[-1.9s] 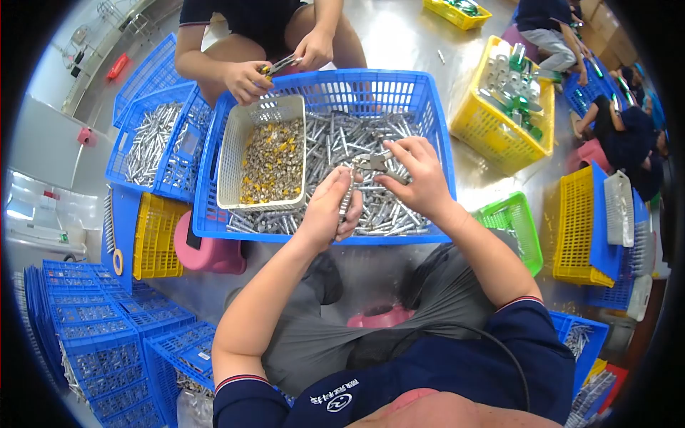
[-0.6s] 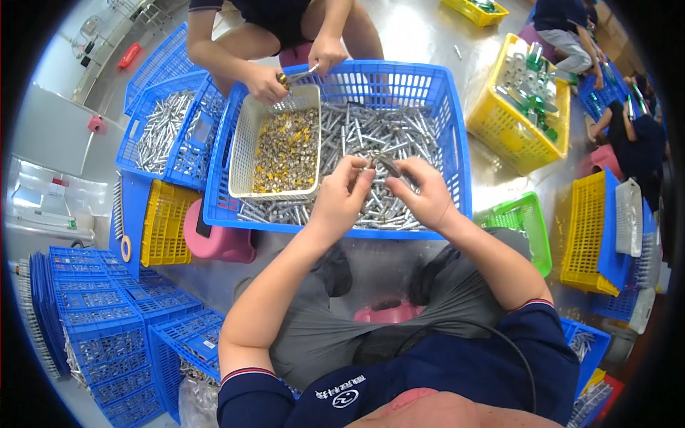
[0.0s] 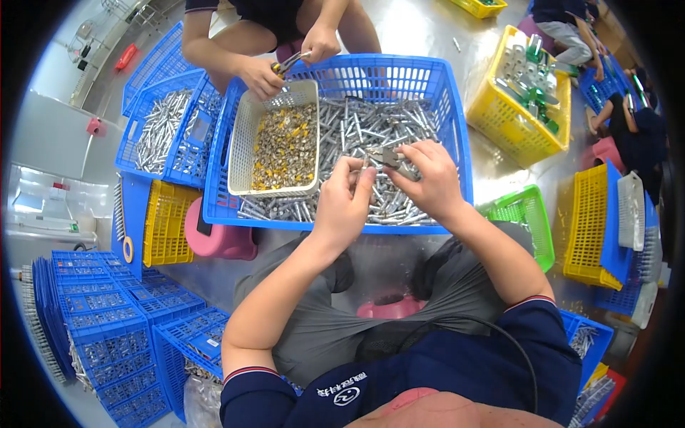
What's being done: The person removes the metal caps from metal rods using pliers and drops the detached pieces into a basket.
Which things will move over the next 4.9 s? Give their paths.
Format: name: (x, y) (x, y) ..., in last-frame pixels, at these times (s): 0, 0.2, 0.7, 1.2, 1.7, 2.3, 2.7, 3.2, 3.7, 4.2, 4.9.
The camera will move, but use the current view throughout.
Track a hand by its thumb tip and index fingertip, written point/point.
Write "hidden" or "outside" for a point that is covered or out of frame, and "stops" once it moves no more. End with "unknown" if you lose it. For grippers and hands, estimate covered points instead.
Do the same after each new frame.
grey-handled pliers: (396, 160) (394, 168) (407, 196) (400, 204) (384, 212) (378, 232) (385, 199) (385, 204) (389, 198) (388, 197) (382, 199)
silver metal rod: (359, 174) (359, 174) (361, 174) (312, 158) (343, 175) (316, 174) (270, 153) (264, 143) hidden hidden hidden
left hand: (371, 170)/(367, 171) (367, 167)/(366, 170) (366, 169)/(371, 171) (306, 137)/(321, 137) (365, 175)/(363, 175) (327, 180)/(317, 178) (276, 150)/(271, 161) (266, 142)/(266, 142) (240, 130)/(238, 129) (361, 195)/(361, 184) (361, 182)/(357, 175)
right hand: (391, 170)/(404, 151) (388, 179)/(393, 177) (407, 174)/(398, 214) (403, 184)/(388, 219) (385, 193)/(363, 223) (372, 213)/(357, 229) (384, 187)/(369, 201) (382, 186)/(369, 204) (386, 173)/(372, 190) (384, 179)/(379, 188) (369, 204)/(371, 213)

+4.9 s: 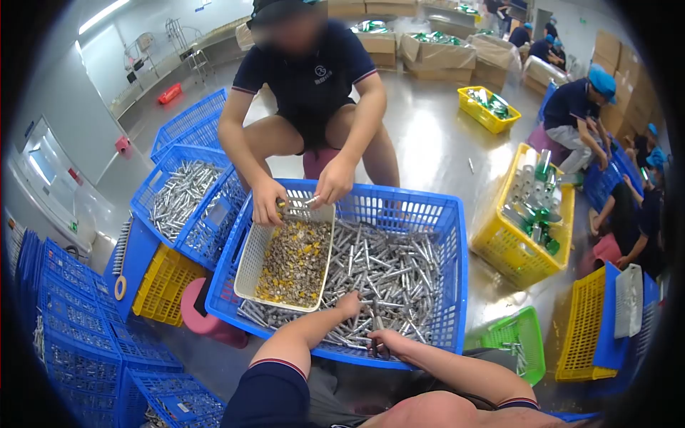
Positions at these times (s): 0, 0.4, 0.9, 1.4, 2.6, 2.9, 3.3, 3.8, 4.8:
grey-handled pliers: (378, 330) (379, 332) (401, 289) (415, 297) (383, 302) (382, 301) (382, 298) (385, 294) (388, 299)
silver metal rod: hidden (366, 300) (342, 278) (321, 307) (339, 324) (342, 325) (343, 322) (343, 320) (351, 316)
left hand: (361, 305)/(358, 297) (370, 295)/(367, 292) (351, 272)/(353, 268) (308, 295)/(322, 279) (324, 300)/(342, 331) (331, 301)/(344, 329) (338, 303)/(347, 326) (342, 295)/(346, 323) (346, 289)/(347, 331)
right hand: (365, 333)/(365, 340) (372, 324)/(368, 333) (383, 305)/(380, 297) (399, 314)/(405, 313) (394, 313)/(401, 284) (395, 310)/(400, 282) (399, 303)/(399, 281) (403, 308)/(398, 282) (409, 314)/(391, 284)

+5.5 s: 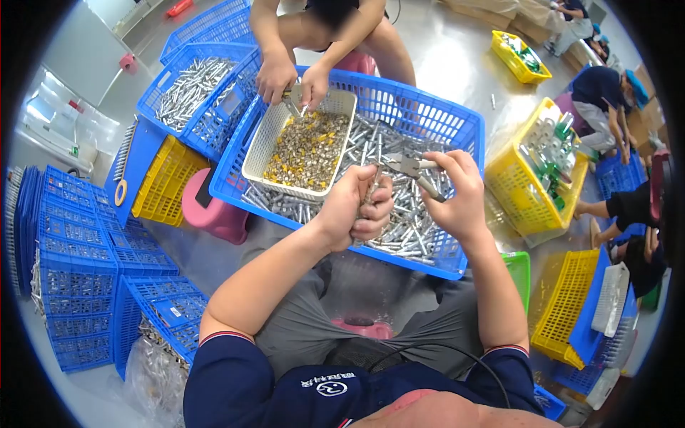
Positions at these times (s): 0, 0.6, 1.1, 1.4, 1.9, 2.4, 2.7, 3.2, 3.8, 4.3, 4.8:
grey-handled pliers: (416, 170) (412, 170) (413, 169) (413, 177) (409, 177) (412, 195) (401, 213) (425, 197) (387, 211) (385, 212) (387, 217)
silver metal rod: (371, 188) (365, 183) (366, 186) (364, 184) (365, 176) (363, 173) (368, 172) (349, 184) (348, 161) (353, 164) (355, 167)
left hand: (370, 162)/(371, 198) (364, 157)/(365, 190) (367, 156)/(370, 190) (358, 157)/(363, 192) (355, 155)/(361, 189) (378, 167)/(357, 187) (388, 176)/(353, 183) (378, 178)/(365, 185) (374, 161)/(375, 166) (374, 159)/(380, 169) (382, 167)/(389, 174)
right hand: (428, 187)/(431, 157) (425, 183)/(430, 151) (424, 185)/(430, 154) (421, 191)/(428, 156) (423, 196)/(434, 155) (410, 207)/(415, 189) (405, 224)/(390, 245) (423, 209)/(403, 221) (386, 212)/(362, 218) (394, 251)/(355, 225) (406, 258)/(353, 226)

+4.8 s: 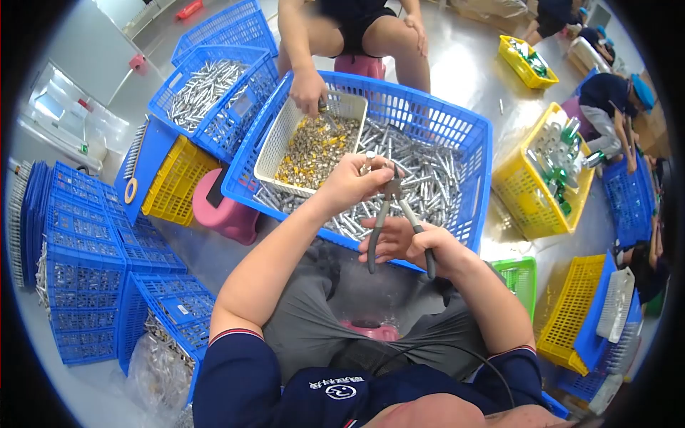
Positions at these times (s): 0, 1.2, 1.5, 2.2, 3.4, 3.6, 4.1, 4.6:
grey-handled pliers: (397, 216) (386, 225) (390, 218) (400, 220) (412, 206) (417, 196) (463, 173) (429, 203)
silver metal rod: (367, 168) (320, 144) (309, 181) (209, 99) hidden hidden hidden hidden
silver metal rod: hidden hidden hidden hidden hidden (377, 193) (397, 183) (371, 191)
left hand: (393, 168)/(400, 176) (320, 130)/(328, 141) (320, 159)/(319, 165) (205, 91)/(203, 96) (378, 189)/(375, 185) (380, 195)/(375, 197) (401, 186)/(398, 179) (364, 163)/(382, 174)
right hand: (415, 256)/(364, 225) (393, 258)/(365, 234) (391, 244)/(366, 227) (402, 244)/(376, 225) (407, 222)/(393, 200) (409, 218)/(398, 195) (446, 164)/(453, 167) (418, 198)/(420, 195)

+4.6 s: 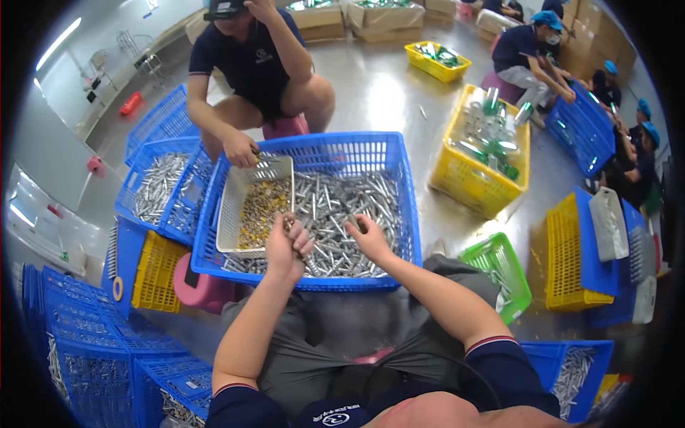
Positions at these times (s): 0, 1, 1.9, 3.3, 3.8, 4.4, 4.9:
grey-handled pliers: (359, 225) (338, 228) (336, 223) (347, 205) (340, 221) (337, 224) (340, 228)
silver metal rod: (290, 230) (304, 253) (307, 249) (320, 257) (312, 244) stops
left hand: (278, 211)/(294, 214) (302, 225)/(308, 232) (309, 232)/(320, 232) (321, 238)/(334, 235) (309, 230)/(324, 229) (309, 231)/(323, 235) (311, 231)/(322, 239)
right hand: (345, 224)/(349, 221) (340, 237)/(347, 218) (344, 232)/(345, 204) (350, 216)/(350, 191) (333, 233)/(340, 214) (344, 237)/(339, 207) (344, 243)/(338, 220)

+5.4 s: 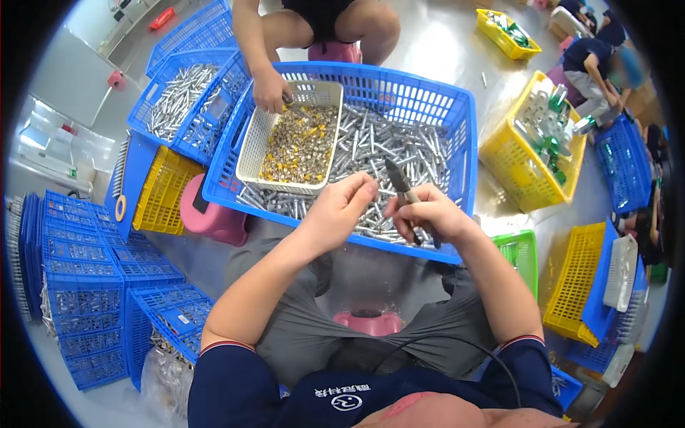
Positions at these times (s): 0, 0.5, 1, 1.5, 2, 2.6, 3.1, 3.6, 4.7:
grey-handled pliers: (408, 198) (398, 188) (396, 192) (393, 201) (415, 203) (412, 192) (395, 201) (405, 155) (363, 165)
silver metal rod: (369, 190) (354, 185) (359, 194) (357, 198) (369, 187) (362, 179) (358, 182) (345, 168) (327, 166)
left hand: (372, 184)/(373, 200) (354, 170)/(360, 189) (358, 173)/(360, 202) (353, 164)/(365, 201) (367, 182)/(359, 209) (363, 164)/(377, 167) (354, 162)/(357, 188) (340, 153)/(354, 148) (329, 168)/(337, 167)
right hand: (401, 216)/(386, 216) (393, 201)/(402, 172) (402, 203)/(408, 175) (391, 214)/(397, 210) (399, 205)/(393, 198) (404, 206)/(411, 175) (381, 209)/(374, 192) (389, 152)/(396, 150) (361, 175)/(365, 147)

